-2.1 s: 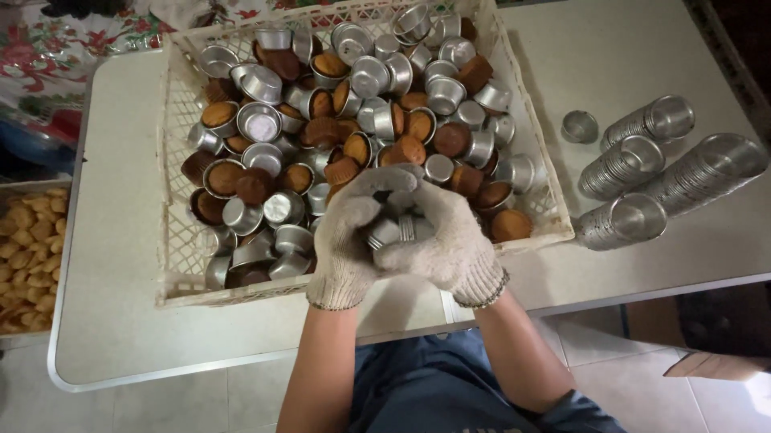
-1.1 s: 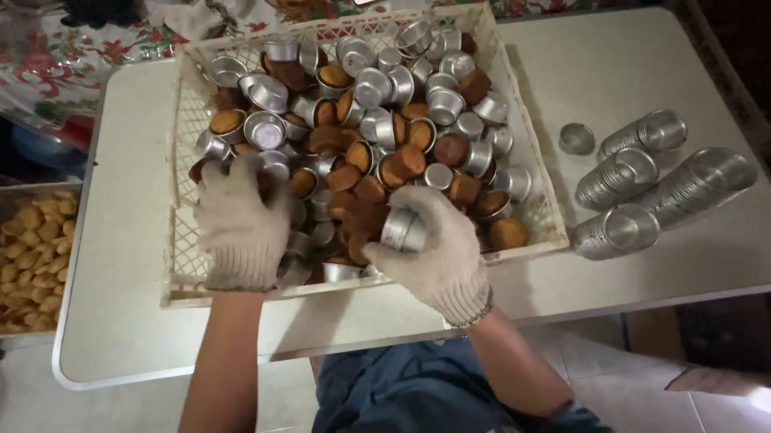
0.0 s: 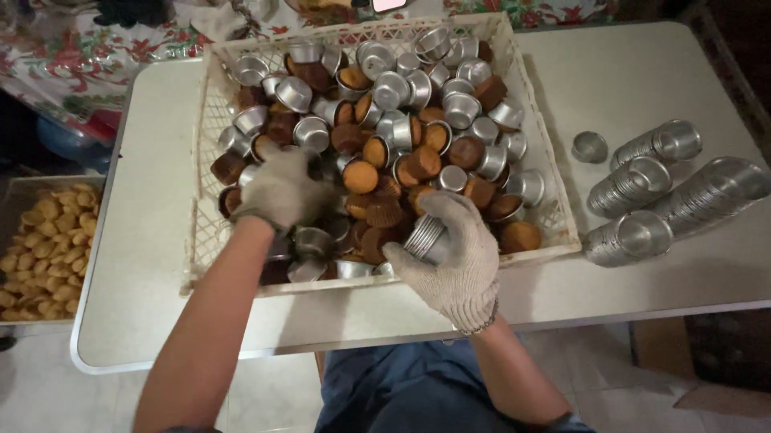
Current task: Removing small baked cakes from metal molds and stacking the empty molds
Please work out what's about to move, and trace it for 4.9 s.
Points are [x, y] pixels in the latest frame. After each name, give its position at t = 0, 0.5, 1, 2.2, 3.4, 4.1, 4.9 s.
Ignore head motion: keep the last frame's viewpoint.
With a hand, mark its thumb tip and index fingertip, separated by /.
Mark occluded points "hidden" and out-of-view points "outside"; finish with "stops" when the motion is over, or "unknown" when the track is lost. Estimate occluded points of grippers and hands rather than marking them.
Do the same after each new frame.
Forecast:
stack of small metal molds: [428, 238] [390, 251] [379, 231] [418, 211] [423, 220] [469, 207] [465, 238]
handful of metal molds with cakes: [316, 172] [352, 185] [340, 181] [327, 200] [323, 186] hidden hidden
left hand: [339, 192]/[328, 165] [345, 186]/[310, 156] [321, 166]/[283, 141] [346, 180]/[308, 150] [342, 180]/[294, 167] [389, 216]/[367, 198] [376, 174]/[386, 184]
right hand: [387, 250]/[422, 203] [353, 263]/[366, 212] [351, 250]/[346, 200] [394, 229]/[416, 188] [383, 231]/[408, 176] [426, 219]/[458, 178] [413, 226]/[443, 196]

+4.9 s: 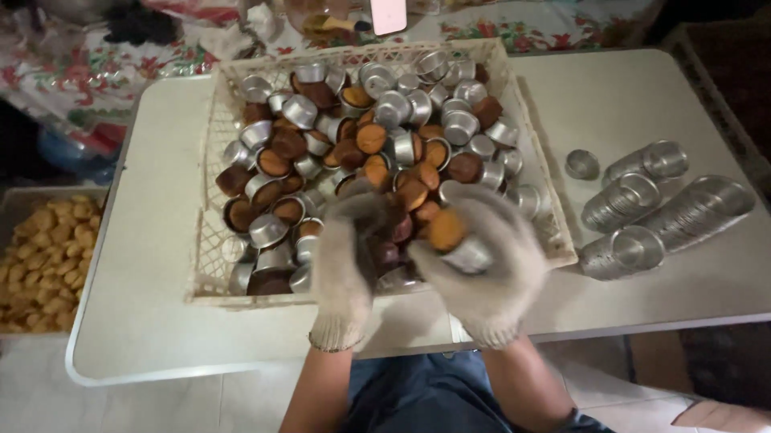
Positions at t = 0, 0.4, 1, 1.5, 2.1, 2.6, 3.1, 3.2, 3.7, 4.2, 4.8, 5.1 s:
stack of small metal molds: [467, 250] [450, 246] [451, 243] [452, 245] [453, 247] [452, 250] [453, 251] [454, 253] [454, 248] [404, 249] [415, 245] [414, 239]
handful of metal molds with cakes: hidden hidden hidden hidden hidden hidden hidden [331, 209] [324, 206] [324, 210] [313, 214] [317, 210]
left hand: [383, 188]/[391, 197] [317, 268]/[307, 246] [352, 236]/[327, 223] [314, 213]/[291, 177] [320, 225]/[303, 179] [326, 225]/[313, 169] [332, 260]/[322, 188] [337, 273]/[325, 201] [347, 231]/[330, 213] [286, 219]/[340, 209] [299, 208]/[302, 209] [309, 194]/[314, 207]
right hand: [417, 238]/[447, 209] [412, 242]/[442, 205] [414, 245]/[444, 205] [416, 248]/[444, 208] [418, 248]/[443, 207] [421, 250]/[442, 212] [422, 247]/[443, 212] [421, 247]/[446, 214] [421, 244]/[447, 210] [369, 266]/[373, 221] [384, 245]/[406, 202] [386, 245]/[413, 206]

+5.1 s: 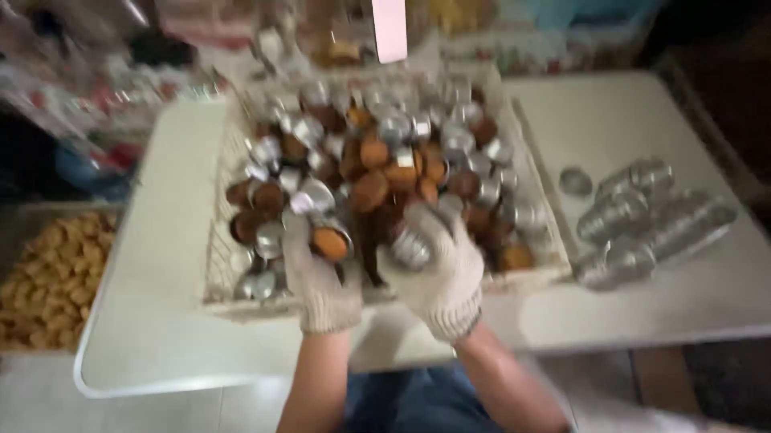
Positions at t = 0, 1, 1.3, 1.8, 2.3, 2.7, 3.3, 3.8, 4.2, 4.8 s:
stack of small metal molds: [411, 249] [408, 275] [429, 241] [412, 236] [456, 260] [446, 250] [453, 255] [452, 258] [443, 255] [470, 215]
handful of metal molds with cakes: [320, 221] [312, 208] [325, 201] [387, 216] hidden hidden hidden hidden hidden hidden
left hand: [313, 207]/[318, 218] [337, 211]/[326, 213] [340, 193]/[333, 190] [327, 209]/[328, 199] [320, 222]/[329, 202] [443, 243]/[450, 215] [437, 251]/[435, 226] [445, 259]/[443, 245] [426, 235]/[424, 222] [366, 209]/[370, 197]
right hand: [384, 255]/[409, 217] [379, 304]/[371, 246] [398, 237]/[424, 208] [379, 258]/[411, 201] [430, 263]/[465, 227] [412, 266]/[428, 196] [425, 267]/[428, 216] [418, 270]/[432, 223] [411, 268]/[434, 219] [440, 232]/[451, 196]

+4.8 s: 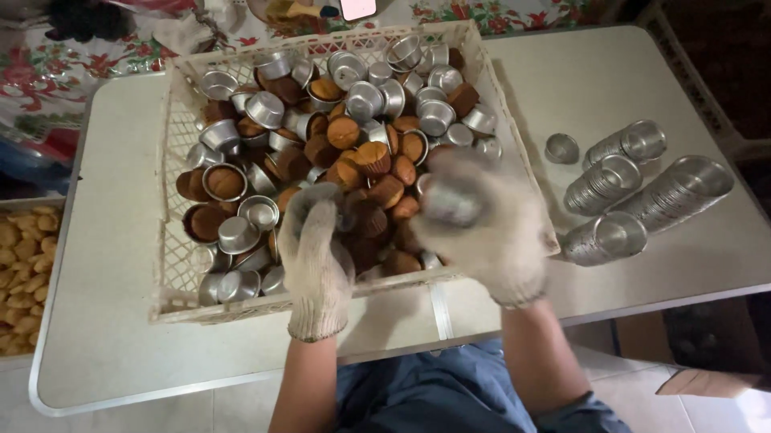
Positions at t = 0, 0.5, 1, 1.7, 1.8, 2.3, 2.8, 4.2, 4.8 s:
stack of small metal molds: [452, 202] [518, 235] [446, 199] outside outside [657, 253] hidden [620, 266] [620, 266]
handful of metal molds: hidden hidden hidden hidden hidden hidden hidden [229, 243] [314, 192]
left hand: [332, 202]/[337, 185] [334, 220]/[346, 205] [374, 225]/[384, 215] [407, 250]/[416, 233] [409, 255]/[412, 237] [403, 255]/[407, 234] [259, 240]/[260, 225] [182, 239]/[160, 234] [250, 244]/[247, 234]
right hand: [419, 222]/[429, 182] [483, 237]/[508, 255] [437, 219]/[450, 175] [697, 271]/[725, 280] [757, 272]/outside [616, 277]/[639, 255] [583, 238]/[589, 249] [260, 259]/[252, 249] [311, 194]/[272, 152]

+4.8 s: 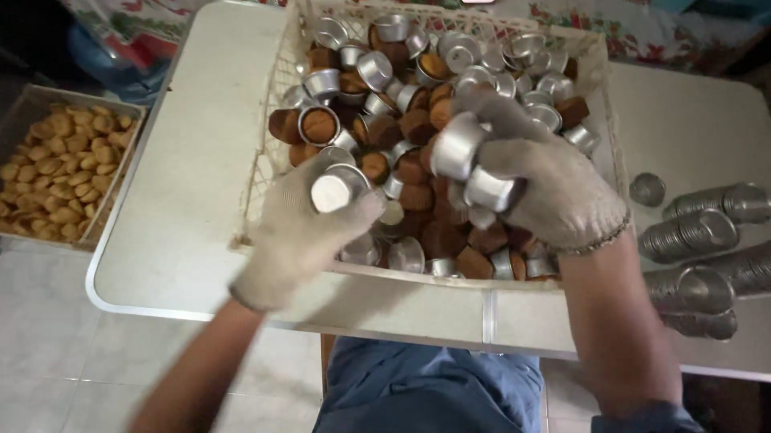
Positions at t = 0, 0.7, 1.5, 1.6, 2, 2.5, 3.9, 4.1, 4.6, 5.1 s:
stack of small metal molds: hidden [514, 227] [541, 214] [568, 222] [460, 230] [469, 213] [504, 232] [499, 227] [487, 229] [477, 237]
handful of metal molds with cakes: [340, 192] [403, 208] [483, 232] [461, 238] hidden hidden hidden hidden hidden hidden
left hand: [378, 200]/[365, 189] [398, 167]/[403, 146] [504, 258]/[514, 191] [498, 261]/[489, 207] [456, 207]/[451, 190] [465, 183]/[443, 221] [321, 202]/[309, 188] [342, 223]/[321, 147] [375, 204]/[340, 145] [356, 162]/[314, 143]
right hand: [472, 167]/[441, 115] [476, 204]/[493, 176] [516, 222]/[542, 178] [536, 213]/[571, 179] [438, 258]/[440, 203] [420, 223]/[433, 173] [476, 220]/[509, 191] [473, 227]/[501, 189] [461, 235]/[482, 195] [443, 251]/[456, 199]

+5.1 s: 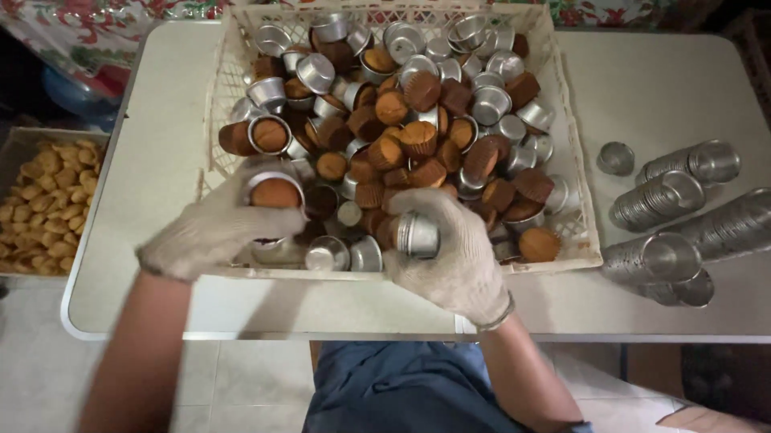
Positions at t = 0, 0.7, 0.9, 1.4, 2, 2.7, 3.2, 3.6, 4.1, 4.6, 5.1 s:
stack of small metal molds: [417, 235] [382, 226] [375, 226] [398, 225] [361, 241] [384, 218] [375, 248] [412, 226] [434, 230] [430, 207] [394, 225]
handful of metal molds with cakes: [275, 200] [313, 192] [307, 187] [279, 185] [311, 177] [313, 163] [304, 157] [331, 161] [374, 189] hidden hidden
left hand: [285, 173]/[246, 159] [308, 148]/[315, 161] [272, 153]/[297, 158] [230, 168]/[268, 160] [246, 170]/[286, 154] [300, 189]/[301, 188] [318, 176]/[304, 159] [330, 160]/[310, 162] [376, 197]/[386, 162] [333, 245]/[324, 236] [271, 159]/[258, 116]
right hand: [384, 253]/[390, 199] [379, 202]/[361, 181] [359, 216]/[339, 192] [359, 213]/[397, 174] [314, 277]/[340, 198] [350, 246]/[348, 191] [346, 283]/[334, 219] [375, 223]/[400, 196] [388, 239]/[419, 190] [373, 218]/[425, 163] [351, 223]/[377, 189]

